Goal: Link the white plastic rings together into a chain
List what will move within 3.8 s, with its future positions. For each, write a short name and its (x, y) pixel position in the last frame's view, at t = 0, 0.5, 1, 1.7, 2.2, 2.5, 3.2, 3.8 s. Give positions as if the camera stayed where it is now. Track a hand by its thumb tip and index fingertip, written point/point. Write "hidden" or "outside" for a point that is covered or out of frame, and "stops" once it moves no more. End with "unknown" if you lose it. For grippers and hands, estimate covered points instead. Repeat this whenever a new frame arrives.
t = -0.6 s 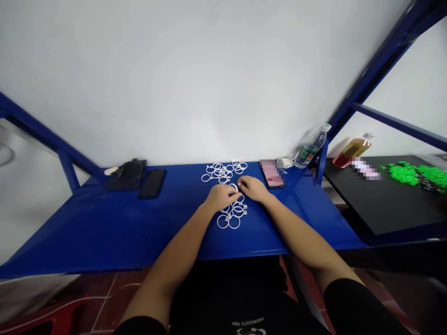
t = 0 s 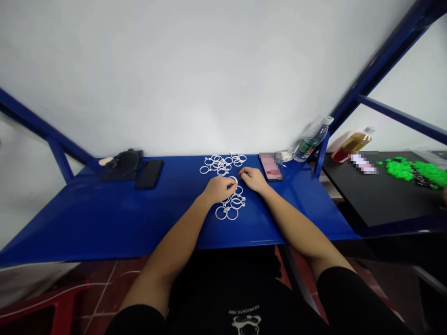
white plastic ring: (241, 178) (238, 184) (238, 184) (238, 184) (226, 182) (224, 182) hidden hidden
white plastic ring: (204, 169) (205, 171) (205, 164) (213, 169) (215, 169) (216, 171) (226, 179) (226, 179)
left hand: (235, 185)/(234, 191) (211, 173)/(211, 167) (208, 167)/(207, 161) (213, 170)/(218, 168) (214, 170)/(220, 168) (213, 171)/(218, 175) (232, 187)/(234, 189) (226, 180)/(228, 176)
right hand: (242, 175)/(239, 177) (242, 176)/(236, 175) (242, 176)/(236, 178) (244, 176)/(238, 181) (232, 184)/(228, 184) (232, 179)/(226, 170) (232, 181)/(228, 177) (234, 182)/(230, 176)

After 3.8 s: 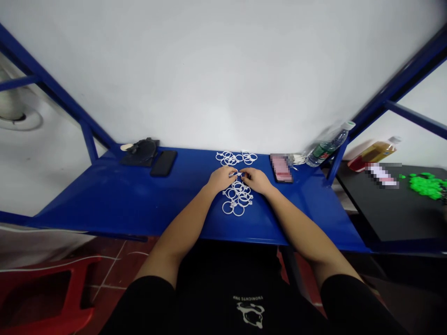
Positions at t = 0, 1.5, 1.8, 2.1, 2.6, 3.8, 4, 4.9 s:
white plastic ring: hidden (248, 161) (248, 161) (248, 161) (248, 161) (248, 162) (248, 170) (256, 170)
left hand: (235, 176)/(237, 172) (232, 166)/(235, 162) (231, 167)/(236, 163) (232, 168)/(237, 164) (231, 169)/(238, 167) (233, 168)/(236, 164) (232, 170)/(232, 166) (235, 170)/(238, 169)
right hand: (243, 178)/(239, 172) (246, 174)/(241, 173) (247, 175)/(241, 174) (247, 175)/(241, 174) (250, 175)/(244, 180) (242, 174)/(243, 162) (245, 173)/(246, 163) (255, 167)/(254, 167)

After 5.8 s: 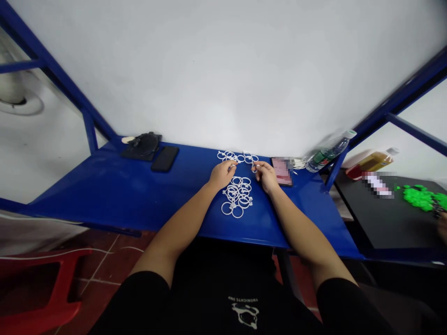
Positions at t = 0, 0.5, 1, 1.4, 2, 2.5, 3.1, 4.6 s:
white plastic ring: (232, 167) (232, 167) (233, 169) (233, 171) (235, 176) (239, 180) stops
white plastic ring: (254, 168) (252, 169) (252, 167) (242, 175) (240, 181) hidden hidden hidden
white plastic ring: (255, 158) (255, 158) (255, 158) (255, 158) (255, 158) (250, 159) (249, 167) (254, 175)
left hand: (234, 167)/(237, 164) (232, 168)/(239, 166) (233, 169)/(239, 168) (232, 172)/(237, 175) (241, 177)/(242, 177) (245, 180)/(243, 182) (239, 173)/(240, 170) (232, 164)/(233, 164)
right hand: (256, 165)/(255, 164) (258, 168)/(256, 167) (257, 170)/(255, 171) (244, 178)/(240, 174) (244, 176)/(241, 177) (247, 169)/(248, 157) (249, 171)/(248, 171) (249, 163)/(245, 154)

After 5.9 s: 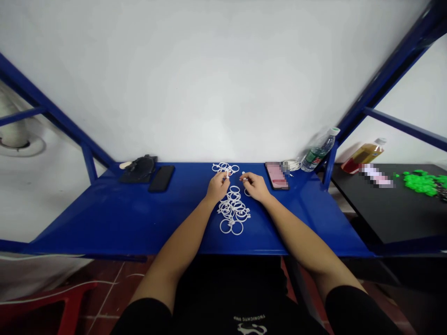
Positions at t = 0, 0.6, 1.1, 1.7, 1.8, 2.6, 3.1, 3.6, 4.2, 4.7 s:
white plastic ring: (249, 192) (249, 192) (249, 192) (246, 193) (247, 191) (247, 179) (247, 177) (245, 178) (243, 177) (232, 189)
white plastic ring: (244, 175) (239, 177) (241, 186) (242, 186) (242, 186) (242, 186) (242, 186) (242, 186) (242, 186) hidden
white plastic ring: (226, 175) (227, 177) (230, 179) (236, 182) (236, 182) (236, 182) (236, 182) (236, 182) (236, 182) hidden
left hand: (226, 179)/(231, 175) (226, 180)/(233, 177) (231, 180)/(234, 183) (228, 178)/(232, 175) (225, 177)/(229, 173) (221, 174)/(222, 172) (222, 171)/(223, 168) (219, 173)/(220, 172) (223, 179)/(228, 175) unknown
right hand: (245, 181)/(240, 180) (247, 183)/(239, 182) (247, 182)/(239, 178) (250, 188)/(250, 188) (251, 186)/(251, 188) (252, 174)/(253, 171) (251, 173)/(250, 173) (254, 176)/(251, 177) (252, 176)/(248, 178) (244, 186)/(240, 187)

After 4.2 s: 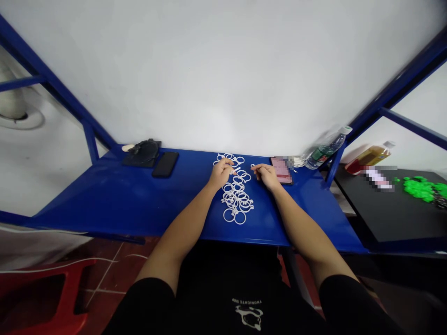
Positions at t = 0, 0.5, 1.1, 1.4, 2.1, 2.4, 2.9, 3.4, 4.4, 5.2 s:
white plastic ring: (254, 167) (244, 178) hidden hidden hidden hidden hidden hidden hidden hidden
white plastic ring: (217, 164) (217, 164) (218, 164) (221, 166) (227, 166) stops
white plastic ring: (234, 164) (234, 164) (234, 164) (235, 166) (238, 169) (249, 166) (251, 168) stops
right hand: (258, 169)/(253, 170) (249, 178)/(245, 179) (233, 181)/(230, 170) (229, 182)/(229, 171) (235, 177)/(233, 171) (248, 170)/(245, 163) (250, 169)/(247, 165) (252, 165)/(250, 162) stops

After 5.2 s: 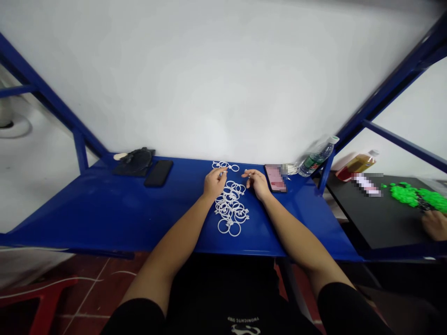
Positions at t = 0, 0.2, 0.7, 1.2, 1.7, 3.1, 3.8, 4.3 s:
white plastic ring: (222, 174) (223, 173) (225, 176) (227, 175) (233, 185) hidden hidden hidden
white plastic ring: (248, 176) (247, 174) (244, 175) (238, 185) (243, 192) hidden hidden hidden
white plastic ring: (235, 167) (235, 167) (235, 167) (235, 167) (230, 166) (248, 181) (244, 184) (245, 185)
left hand: (224, 172)/(228, 169) (223, 173)/(228, 171) (222, 177)/(228, 179) (222, 176)/(230, 176) (232, 187)/(237, 185) (217, 171)/(216, 173) (214, 163)/(214, 167) (216, 164)/(213, 162)
right hand: (249, 174)/(246, 173) (249, 176)/(245, 176) (245, 179)/(244, 175) (241, 181)/(239, 184) (227, 168)/(223, 162) (249, 178)/(246, 177) (244, 182)/(240, 180) (246, 181)/(241, 181)

